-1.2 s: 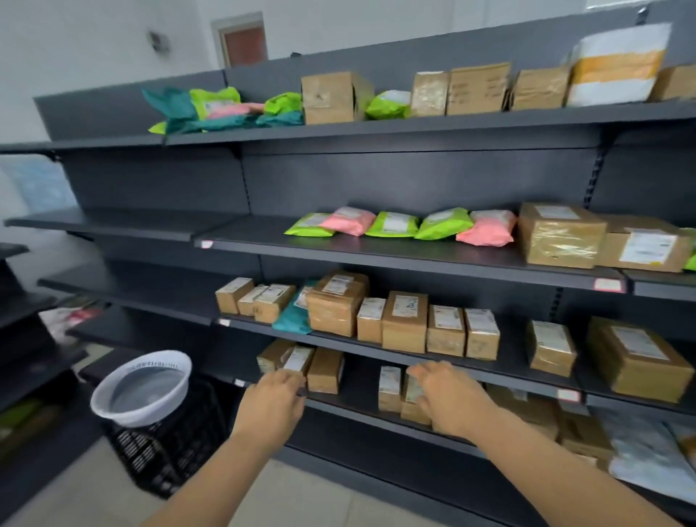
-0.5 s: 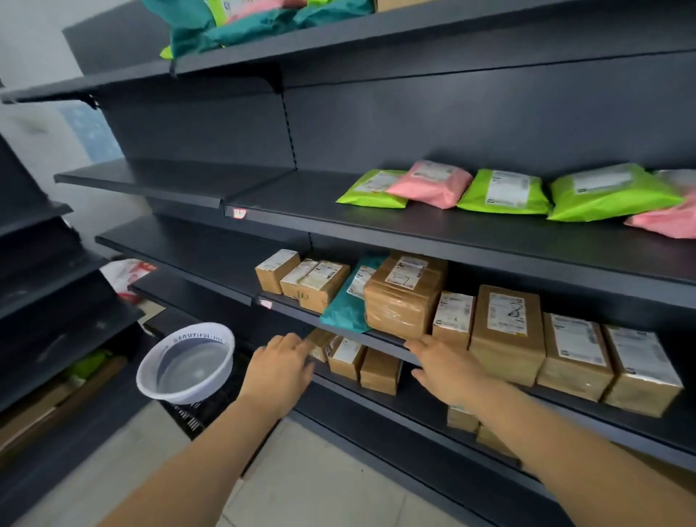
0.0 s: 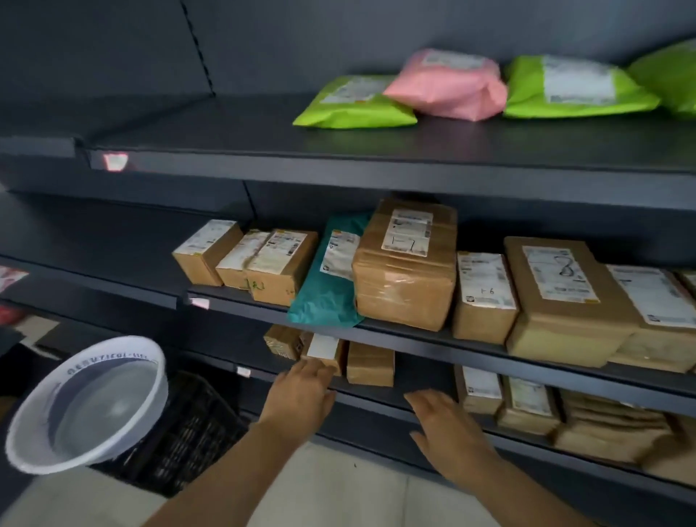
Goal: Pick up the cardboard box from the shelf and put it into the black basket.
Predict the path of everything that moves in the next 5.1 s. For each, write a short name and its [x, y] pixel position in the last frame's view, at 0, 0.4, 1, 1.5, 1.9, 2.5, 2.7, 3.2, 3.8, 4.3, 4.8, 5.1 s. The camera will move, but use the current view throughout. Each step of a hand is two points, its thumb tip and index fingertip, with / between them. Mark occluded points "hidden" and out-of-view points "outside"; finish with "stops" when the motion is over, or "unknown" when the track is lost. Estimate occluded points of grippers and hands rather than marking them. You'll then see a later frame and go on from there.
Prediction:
tall brown cardboard box with white label marked 1-6: [371, 364] [371, 364] [390, 358] [388, 363] [427, 370] [437, 369] stops
small cardboard box with yellowish-white label: [323, 352] [323, 352] [323, 352] [323, 352] [323, 352] [325, 348] [332, 352] [362, 369] [369, 367] [380, 366] [380, 366] [372, 364]
cardboard box with striped tape and blue-bordered sticker: [285, 340] [285, 340] [285, 340] [285, 340] [285, 340] [285, 340] [285, 340] [285, 340] [295, 334] [330, 355] [320, 353] [313, 379]
left hand: [331, 396]/[333, 373] [359, 380]/[359, 360] [370, 357]/[364, 358] [368, 352]/[375, 356] [407, 364]/[413, 371] [344, 359]/[329, 342] [346, 363]/[333, 345] [333, 373]/[321, 340] [299, 344]/[283, 332] [316, 356]/[309, 352] [304, 356]/[298, 359] [292, 377]/[292, 378]
right hand: [407, 422]/[400, 383] [388, 392]/[409, 365] [381, 386]/[387, 357] [388, 384]/[377, 364] [408, 405]/[408, 380] [381, 405]/[380, 381] [369, 407]/[368, 381] [351, 380]/[341, 357] [365, 379]/[345, 353] [367, 373]/[354, 355] [367, 380]/[357, 356] [345, 387]/[353, 351]

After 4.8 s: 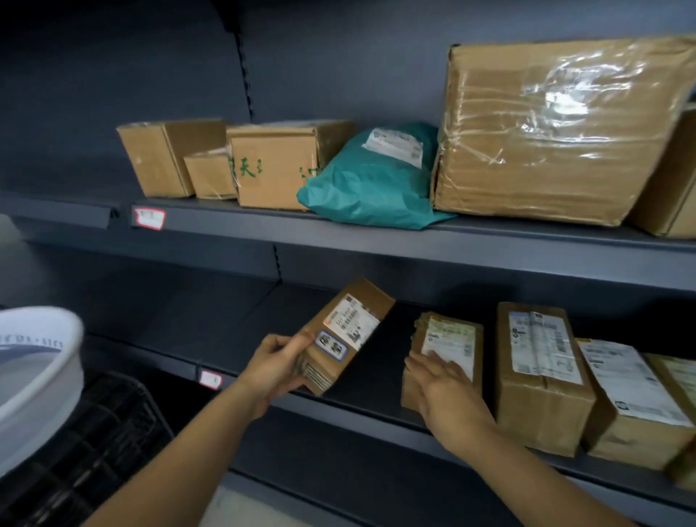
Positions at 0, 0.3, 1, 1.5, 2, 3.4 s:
small cardboard box with yellowish-white label: [444, 362] [446, 335] hidden hidden hidden hidden
cardboard box with striped tape and blue-bordered sticker: [340, 335] [334, 360] hidden hidden hidden hidden
left hand: [315, 334]/[303, 346] [295, 348]/[293, 357] unknown
right hand: [420, 388]/[402, 345] [396, 380]/[407, 315] unknown

